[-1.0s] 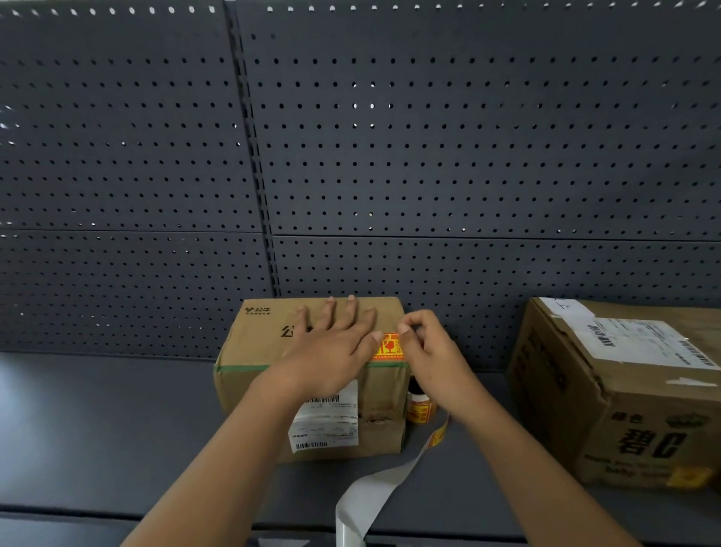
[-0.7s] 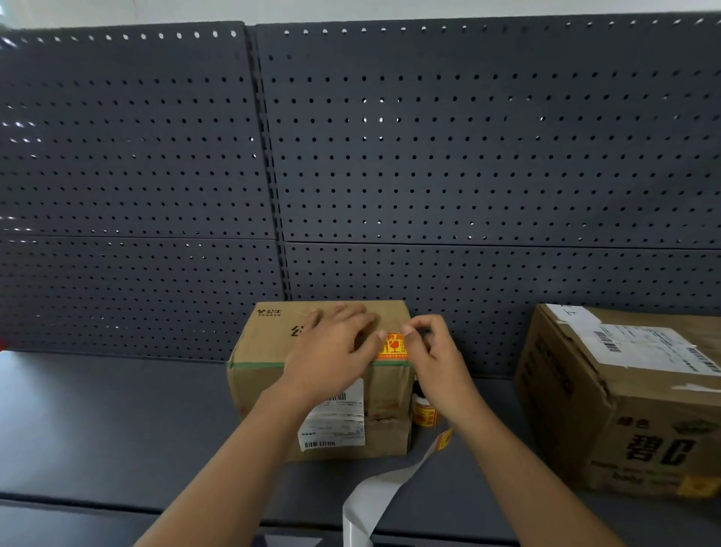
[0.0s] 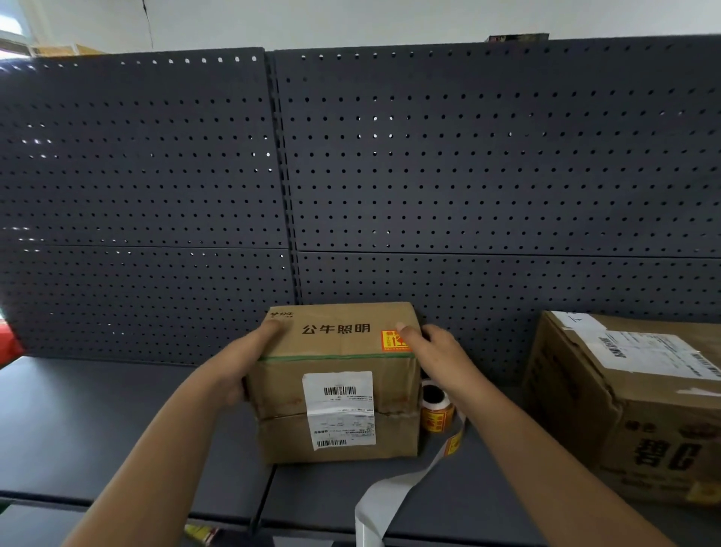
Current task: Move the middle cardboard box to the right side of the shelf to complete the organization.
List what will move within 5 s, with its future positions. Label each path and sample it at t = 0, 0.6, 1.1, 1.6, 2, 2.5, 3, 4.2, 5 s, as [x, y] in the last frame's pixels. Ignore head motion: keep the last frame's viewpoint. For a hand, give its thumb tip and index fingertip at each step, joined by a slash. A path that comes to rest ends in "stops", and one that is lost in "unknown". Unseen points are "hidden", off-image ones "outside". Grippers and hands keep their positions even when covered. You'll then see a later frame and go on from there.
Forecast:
small brown cardboard box with red-and-white seal and yellow sticker: [337, 381] [320, 380] [325, 402] [325, 403] [323, 403] [324, 402] [316, 399] [472, 321] [719, 311]
left hand: [290, 322]/[289, 348] [258, 387]/[261, 352] [277, 453]/[254, 377] [245, 367]/[242, 343] [273, 367]/[277, 371] [270, 365]/[283, 381] [264, 358]/[274, 369] [405, 250]/[408, 266] [643, 234]/[639, 250]
right hand: [401, 320]/[402, 332] [387, 388]/[406, 337] [385, 458]/[410, 388] [428, 373]/[423, 357] [391, 362]/[399, 346] [390, 378]/[391, 361] [387, 369]/[376, 361] [577, 264]/[567, 273] outside

